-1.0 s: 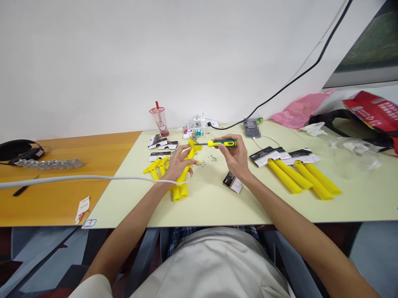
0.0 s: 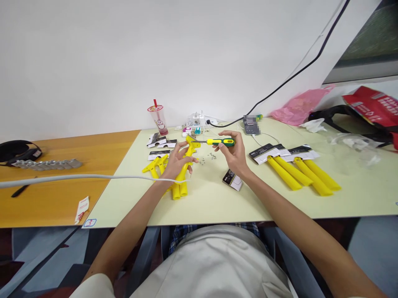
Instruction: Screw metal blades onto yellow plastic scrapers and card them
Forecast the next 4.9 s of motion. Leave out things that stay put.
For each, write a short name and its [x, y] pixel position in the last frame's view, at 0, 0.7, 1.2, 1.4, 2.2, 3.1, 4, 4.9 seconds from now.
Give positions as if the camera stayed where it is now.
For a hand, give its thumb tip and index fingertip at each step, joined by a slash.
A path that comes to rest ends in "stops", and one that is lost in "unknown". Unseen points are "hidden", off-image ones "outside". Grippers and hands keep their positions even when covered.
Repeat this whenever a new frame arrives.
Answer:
right hand: [219, 143]/[223, 136] [218, 143]/[222, 138] [217, 143]/[222, 138] [216, 145]/[221, 139] [218, 142]/[223, 139] [216, 143]/[221, 141] [215, 145]/[220, 142] [211, 148]/[216, 145]

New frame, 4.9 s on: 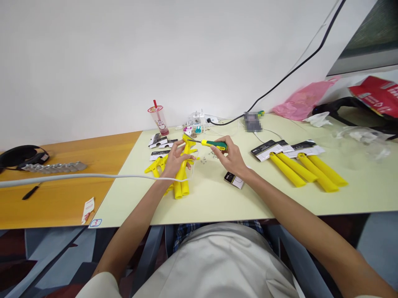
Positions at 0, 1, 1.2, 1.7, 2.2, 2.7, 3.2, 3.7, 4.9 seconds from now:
green and yellow screwdriver: [209, 143] [213, 142] [214, 142] [212, 143] [213, 144] [210, 143] [206, 151] [206, 155] [208, 152]
yellow plastic scraper with metal blade: [184, 159] [185, 159] [186, 160] [186, 159] [187, 159] [185, 158] [175, 159] stops
left hand: [194, 156]/[186, 143] [196, 157]/[189, 144] [197, 159]/[190, 145] [195, 158]/[189, 145] [197, 159]/[190, 145] [195, 156]/[188, 142] [181, 149]/[172, 137] [186, 151]/[178, 139] [183, 151]/[177, 136]
right hand: [211, 147]/[216, 144] [216, 141]/[220, 140] [219, 139]/[223, 140] [214, 146]/[218, 141] [214, 143]/[222, 141] [212, 147]/[216, 142] [207, 152]/[211, 149] [203, 155]/[208, 154] [208, 150]/[212, 149]

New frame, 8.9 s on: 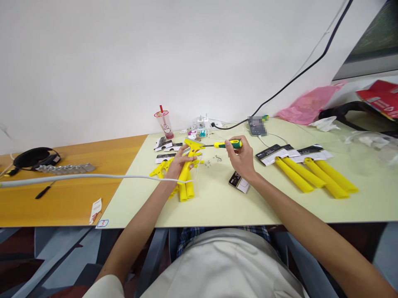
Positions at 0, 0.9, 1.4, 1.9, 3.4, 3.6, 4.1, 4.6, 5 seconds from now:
right hand: [226, 141]/[229, 143] [225, 140]/[229, 144] [224, 140]/[229, 144] [224, 141]/[226, 141] [221, 146]/[224, 142] stops

